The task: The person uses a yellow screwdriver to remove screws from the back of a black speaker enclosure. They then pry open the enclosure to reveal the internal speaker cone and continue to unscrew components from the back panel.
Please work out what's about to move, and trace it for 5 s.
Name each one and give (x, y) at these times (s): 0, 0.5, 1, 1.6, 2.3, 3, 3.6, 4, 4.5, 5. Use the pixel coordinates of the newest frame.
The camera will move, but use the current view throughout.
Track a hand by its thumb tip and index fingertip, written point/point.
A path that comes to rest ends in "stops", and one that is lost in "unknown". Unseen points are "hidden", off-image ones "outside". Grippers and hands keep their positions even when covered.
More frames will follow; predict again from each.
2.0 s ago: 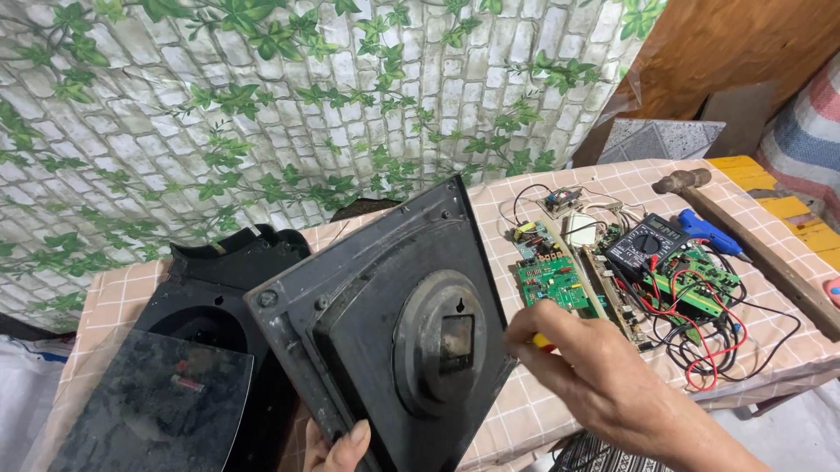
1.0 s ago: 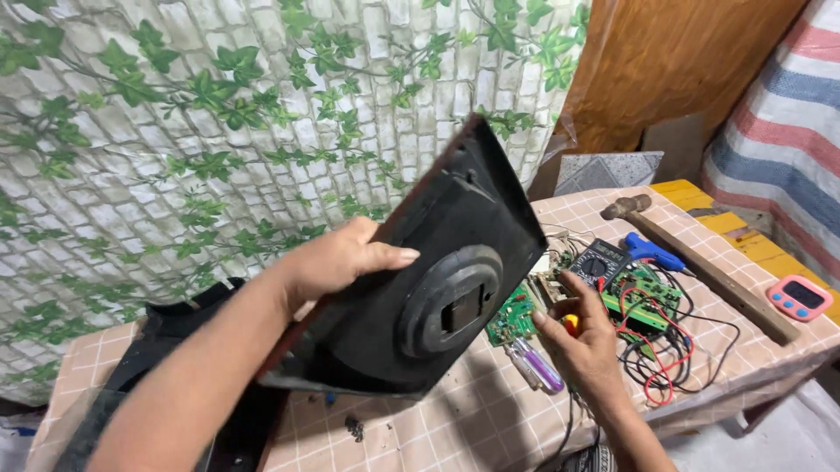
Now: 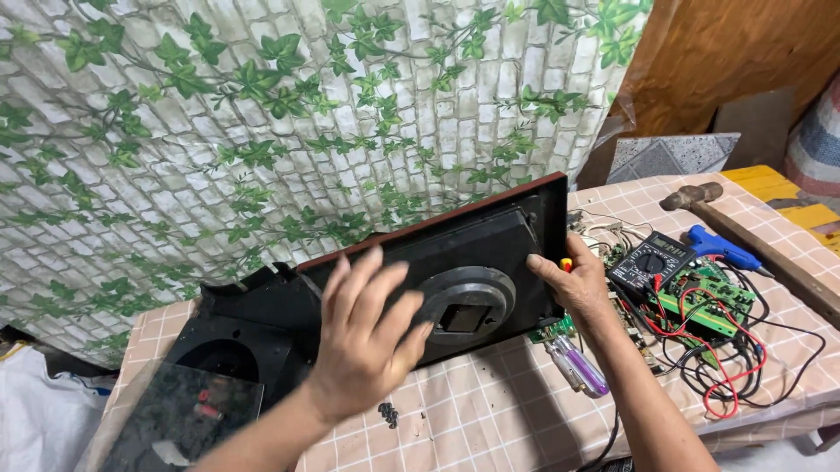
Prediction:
yellow screwdriver: (567, 265) (570, 263) (589, 270) (558, 299) (509, 346) (480, 326) (482, 318) (488, 325) (486, 313) (483, 311)
left hand: (430, 324)/(417, 298) (430, 324)/(400, 235) (437, 318)/(413, 224) (437, 320)/(415, 229) stops
right hand: (532, 258)/(539, 233) (535, 257)/(543, 239) (557, 261)/(574, 237) (498, 378)/(499, 364) (512, 357)/(518, 345) (472, 335)/(477, 325) (471, 322)/(467, 325) (475, 330)/(469, 332) (480, 316)/(474, 316) (474, 314)/(469, 313)

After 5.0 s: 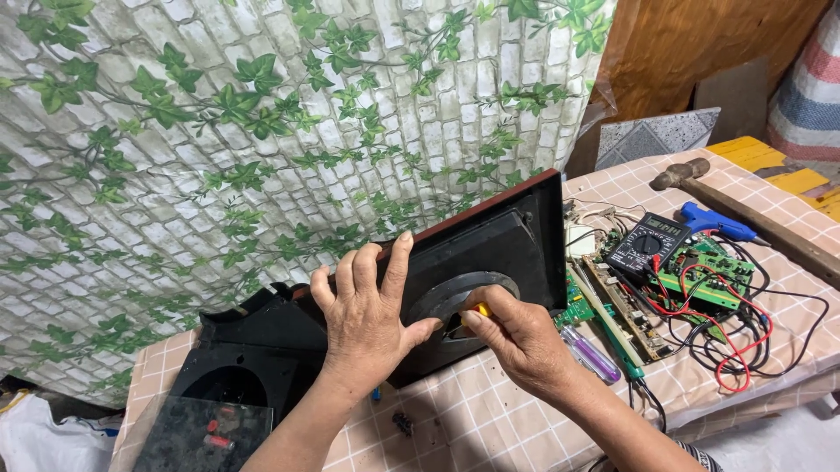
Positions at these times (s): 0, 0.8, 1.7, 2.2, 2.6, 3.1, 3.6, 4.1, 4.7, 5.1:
right hand: (468, 317)/(464, 316) (465, 315)/(463, 316) (472, 315)/(467, 310) (466, 317)/(462, 315) (465, 312)/(465, 315) (479, 305)/(472, 277) (486, 302)/(485, 297) (491, 293)/(494, 292) (492, 286)/(493, 283) (513, 319)/(504, 300)

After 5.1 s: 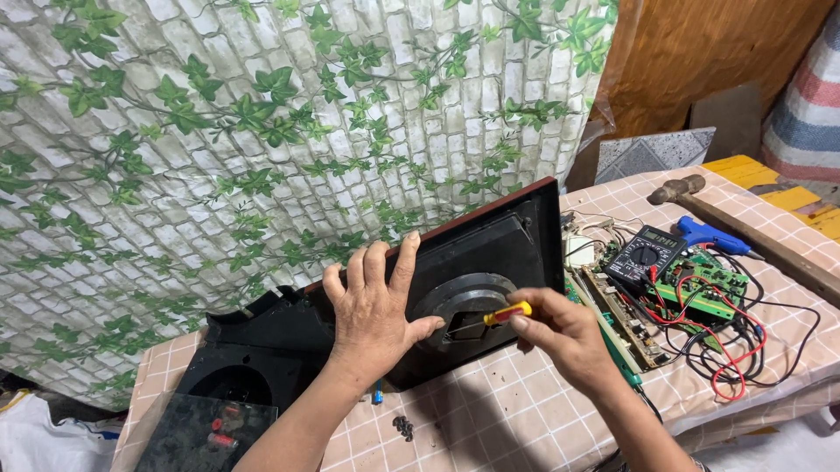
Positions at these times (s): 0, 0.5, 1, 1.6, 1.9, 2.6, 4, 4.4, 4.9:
yellow screwdriver: (496, 317) (511, 332) (516, 330) (513, 328) (512, 330) (474, 305) (468, 306) stops
right hand: (516, 322)/(507, 303) (534, 334)/(520, 322) (540, 333)/(527, 319) (540, 332)/(526, 317) (536, 334)/(524, 317) (469, 315)/(469, 304) (460, 316)/(463, 307) stops

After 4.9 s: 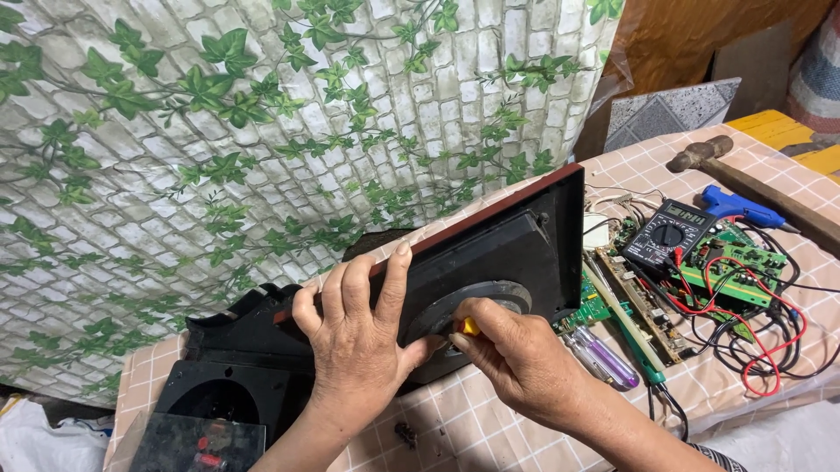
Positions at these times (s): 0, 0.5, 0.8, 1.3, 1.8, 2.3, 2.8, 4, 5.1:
right hand: (457, 338)/(463, 332) (457, 333)/(459, 321) (451, 335)/(459, 327) (450, 338)/(454, 326) (458, 337)/(462, 329) (453, 341)/(457, 333) (454, 328)/(465, 327) (484, 317)/(484, 282) (474, 307)/(503, 319)

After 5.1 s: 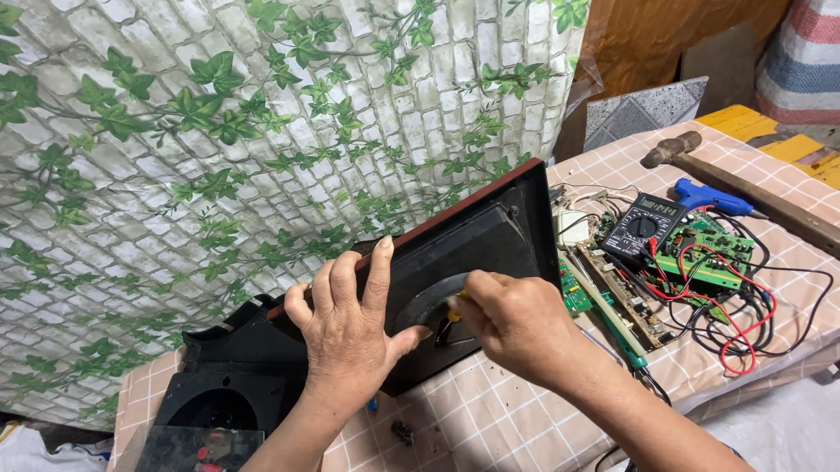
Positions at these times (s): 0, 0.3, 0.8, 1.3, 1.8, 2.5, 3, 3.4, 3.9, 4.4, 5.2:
black plastic panel with red-brown rim: (423, 281) (421, 280) (421, 285) (421, 285) (419, 286) (429, 275) (434, 261) (431, 263) stops
yellow screwdriver: (454, 312) (449, 310) (461, 311) (453, 314) (454, 304) (499, 434) (463, 408) (458, 390) (470, 409) (460, 405) (458, 399)
left hand: (423, 335)/(382, 245) (411, 337)/(382, 244) (425, 336)/(390, 247) (423, 332)/(412, 279) (429, 314)/(411, 281) (438, 324)/(417, 278) (431, 318)/(418, 272) (434, 317)/(417, 271) (438, 317)/(416, 269) (431, 328)/(414, 267) (424, 321)/(411, 261)
right hand: (456, 300)/(484, 309) (440, 294)/(478, 307) (464, 292)/(490, 308) (456, 307)/(465, 304) (435, 308)/(470, 315) (468, 425)/(469, 409) (447, 403)/(449, 355) (451, 401)/(447, 352) (451, 409)/(453, 367) (456, 412)/(450, 354) (454, 415)/(448, 348)

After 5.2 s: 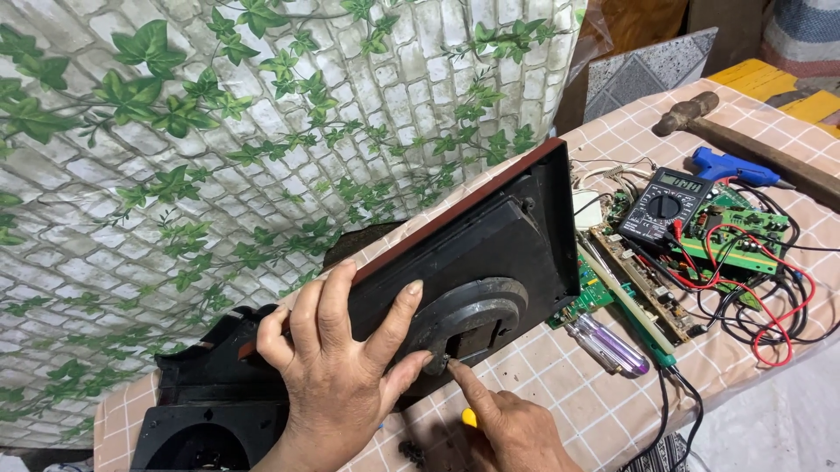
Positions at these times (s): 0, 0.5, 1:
yellow screwdriver: (470, 418) (480, 420) (511, 417)
right hand: (467, 434)/(456, 361) (465, 436)/(459, 368) (501, 427)/(495, 405)

